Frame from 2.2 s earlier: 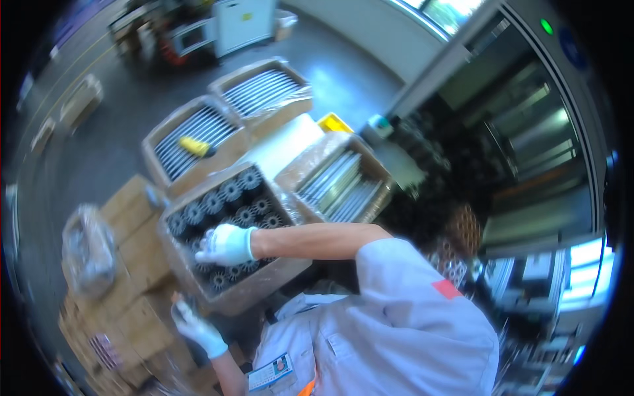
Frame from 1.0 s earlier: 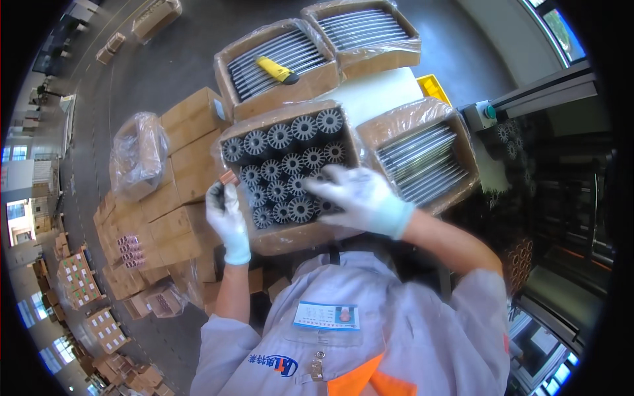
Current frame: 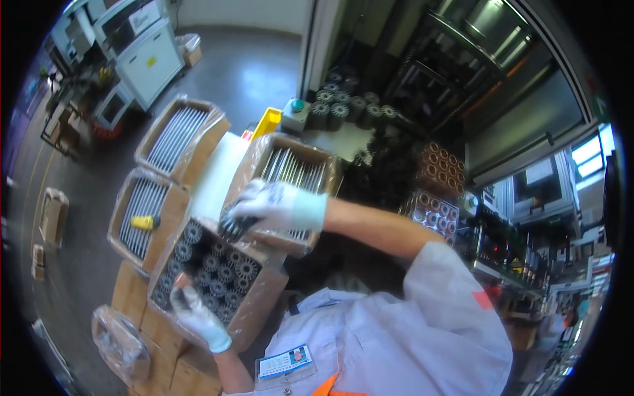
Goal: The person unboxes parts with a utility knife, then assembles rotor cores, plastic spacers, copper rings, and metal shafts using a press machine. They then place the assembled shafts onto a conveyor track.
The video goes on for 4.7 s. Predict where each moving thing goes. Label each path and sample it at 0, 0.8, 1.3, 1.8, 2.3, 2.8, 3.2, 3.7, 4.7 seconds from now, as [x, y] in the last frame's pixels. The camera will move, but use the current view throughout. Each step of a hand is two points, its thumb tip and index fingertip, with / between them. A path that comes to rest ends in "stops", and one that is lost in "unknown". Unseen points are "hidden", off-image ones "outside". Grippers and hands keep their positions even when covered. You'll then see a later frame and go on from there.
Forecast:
copper commutator ring: [182, 281] [354, 174] [366, 158] hidden hidden hidden hidden [422, 108] hidden
slotted steel rotor core: [319, 115] [319, 115] [319, 115] [319, 115] [319, 115] [319, 115] [319, 115] [319, 115] [356, 123]
slotted steel rotor core: [235, 224] [358, 119] stops
assembled rotor with shaft: hidden [420, 97] [418, 94] [458, 193] [518, 261] hidden hidden hidden hidden
black plastic spacer: hidden hidden hidden hidden hidden hidden hidden [396, 170] [431, 86]
left hand: [186, 287]/[184, 281] [348, 183]/[343, 178] [359, 163]/[356, 162] [401, 108]/[401, 105] [391, 104]/[391, 100] [386, 106]/[395, 99] [407, 113]/[407, 103] [303, 115]/[303, 98] [354, 131]/[353, 116]
right hand: [254, 232]/[236, 218] [373, 118]/[375, 93] [404, 90]/[416, 90] [456, 207]/[463, 198] [513, 252]/[523, 253] [511, 246]/[520, 244] [473, 213]/[479, 202] [396, 175]/[396, 163] [440, 91]/[436, 82]

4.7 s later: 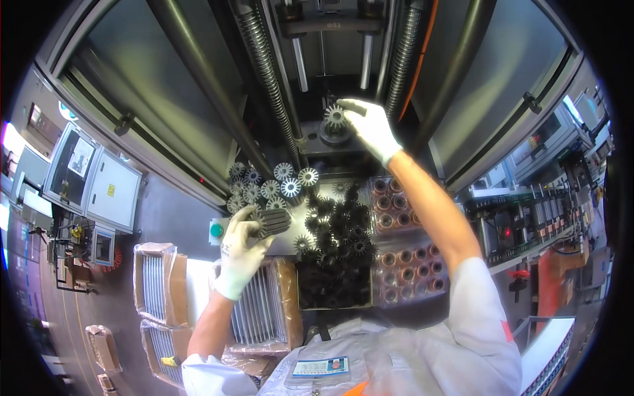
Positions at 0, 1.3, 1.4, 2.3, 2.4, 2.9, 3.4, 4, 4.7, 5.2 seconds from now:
slotted steel rotor core: [271, 222] [328, 122] [332, 126] stops
black plastic spacer: hidden [330, 221] [314, 226] [331, 222] [347, 190] [345, 108] [334, 116] hidden hidden hidden
metal shaft: hidden hidden hidden hidden hidden [271, 283] [262, 295] [327, 58] [322, 41] [340, 64]
left hand: [270, 239]/[257, 230] [331, 135]/[330, 120] [327, 144]/[325, 122] [279, 281]/[268, 267] [275, 281]/[268, 268] [280, 283]/[267, 267] [277, 315]/[275, 311] [337, 82]/[333, 84] [332, 56]/[318, 54] [356, 312]/[361, 286]
right hand: [348, 116]/[339, 104] [341, 231]/[334, 219] [320, 237]/[314, 228] [338, 227]/[332, 220] [346, 195]/[339, 183] [344, 116]/[339, 107] [346, 124]/[334, 113] [432, 216]/[429, 205] [476, 212]/[476, 199] [460, 222]/[454, 218]

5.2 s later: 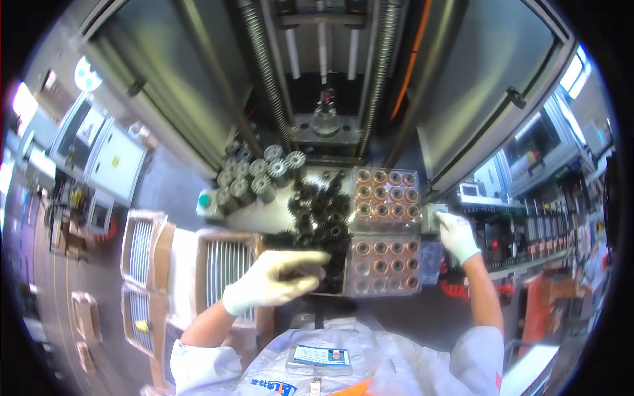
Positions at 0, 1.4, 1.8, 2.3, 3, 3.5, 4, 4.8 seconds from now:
sealed cardboard box: hidden [195, 384] [207, 384] [206, 382] [216, 387] outside outside outside
left hand: [314, 283]/[324, 259] [190, 365]/[177, 362] [191, 355]/[185, 353] [191, 354]/[188, 352] [190, 389]/[193, 387] [213, 387]/[209, 389] [222, 387]/[220, 386] [236, 387]/[239, 382]
right hand: [443, 223]/[437, 218] [242, 368]/[245, 363] [235, 351]/[235, 350] [229, 350]/[229, 348] [245, 352]/[244, 349] [270, 373]/[268, 371] [279, 381]/[277, 379] [293, 382]/[290, 381]

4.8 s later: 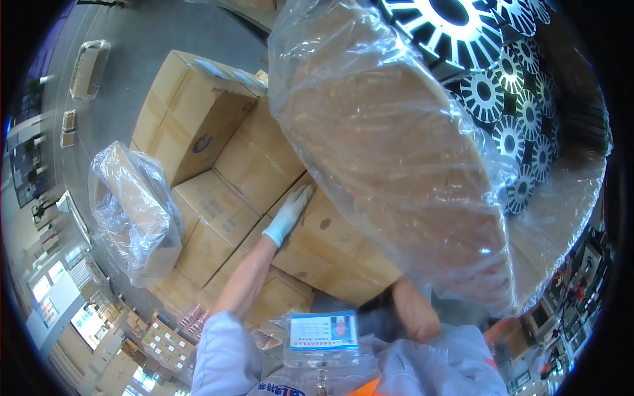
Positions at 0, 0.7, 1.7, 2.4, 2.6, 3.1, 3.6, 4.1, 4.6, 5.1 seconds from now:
sealed cardboard box: [337, 247] [368, 254] [234, 299] hidden hidden hidden hidden hidden hidden hidden
left hand: [314, 198]/[311, 189] [333, 199]/[341, 208] [201, 324]/[214, 309] unknown
right hand: [405, 234]/[393, 227] [434, 250]/[421, 245] [246, 256]/[254, 245] [511, 282]/[510, 251] [563, 279]/[562, 263] [603, 261]/[603, 253] unknown

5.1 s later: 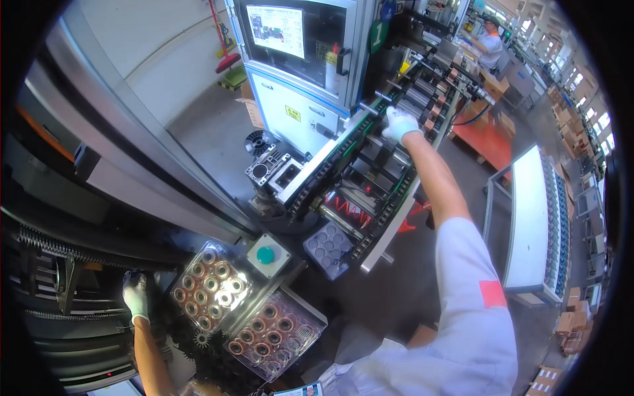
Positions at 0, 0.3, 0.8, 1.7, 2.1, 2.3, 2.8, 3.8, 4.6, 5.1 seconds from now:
slotted steel rotor core: hidden hidden hidden [157, 350] [157, 365] [149, 363] [106, 294] [105, 255] [123, 274] [123, 274]
black plastic spacer: hidden hidden hidden [179, 337] [120, 285] [118, 261] hidden hidden hidden hidden
black plastic spacer: hidden hidden hidden hidden hidden hidden hidden [182, 337] [176, 346] [123, 276]
left hand: [141, 276]/[137, 274] [156, 292]/[144, 280] [149, 301]/[136, 289] [169, 353]/[157, 346] [170, 372]/[156, 373] [162, 370]/[148, 372] [115, 301]/[102, 301] [112, 256]/[102, 252] [210, 387]/[200, 381] [209, 390]/[200, 385]
right hand: [386, 133]/[391, 115] [387, 137]/[394, 109] [223, 344]/[204, 331] [183, 338]/[176, 333] [124, 288]/[117, 282] [117, 256]/[113, 251] [159, 299]/[152, 285] [188, 340]/[180, 333] [184, 342]/[175, 347] [123, 279]/[117, 271]

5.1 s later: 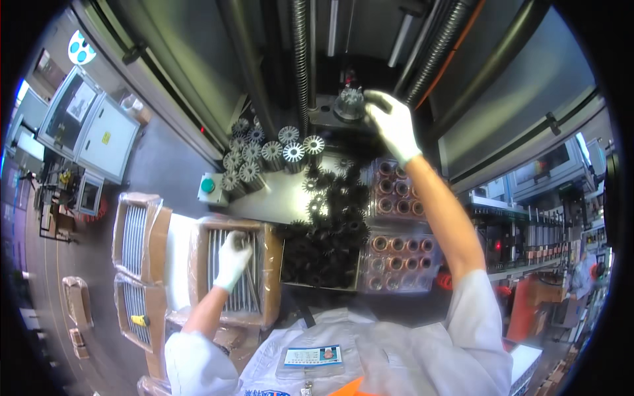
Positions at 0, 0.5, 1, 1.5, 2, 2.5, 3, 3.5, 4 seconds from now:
black plastic spacer: [369, 105] [351, 85] hidden hidden hidden hidden hidden hidden hidden
metal shaft: [249, 277] [223, 247] [352, 41] [350, 23] [365, 35] hidden hidden hidden hidden
copper commutator ring: hidden hidden hidden hidden hidden [394, 261] [396, 246] [285, 352] [204, 381]
left hand: [249, 246]/[244, 234] [236, 264]/[237, 260] [366, 73]/[366, 72] [367, 30]/[359, 40] [379, 44]/[349, 38] [388, 276]/[389, 264] [396, 272]/[392, 263] [287, 359]/[286, 348] [210, 384]/[205, 383]
right hand: [369, 107]/[364, 96] [364, 90]/[354, 76] [411, 185]/[406, 169] [451, 272]/[454, 261] [473, 232]/[475, 215] [458, 223]/[454, 211] [429, 255]/[424, 244] [282, 334]/[266, 321] [188, 350]/[177, 345]

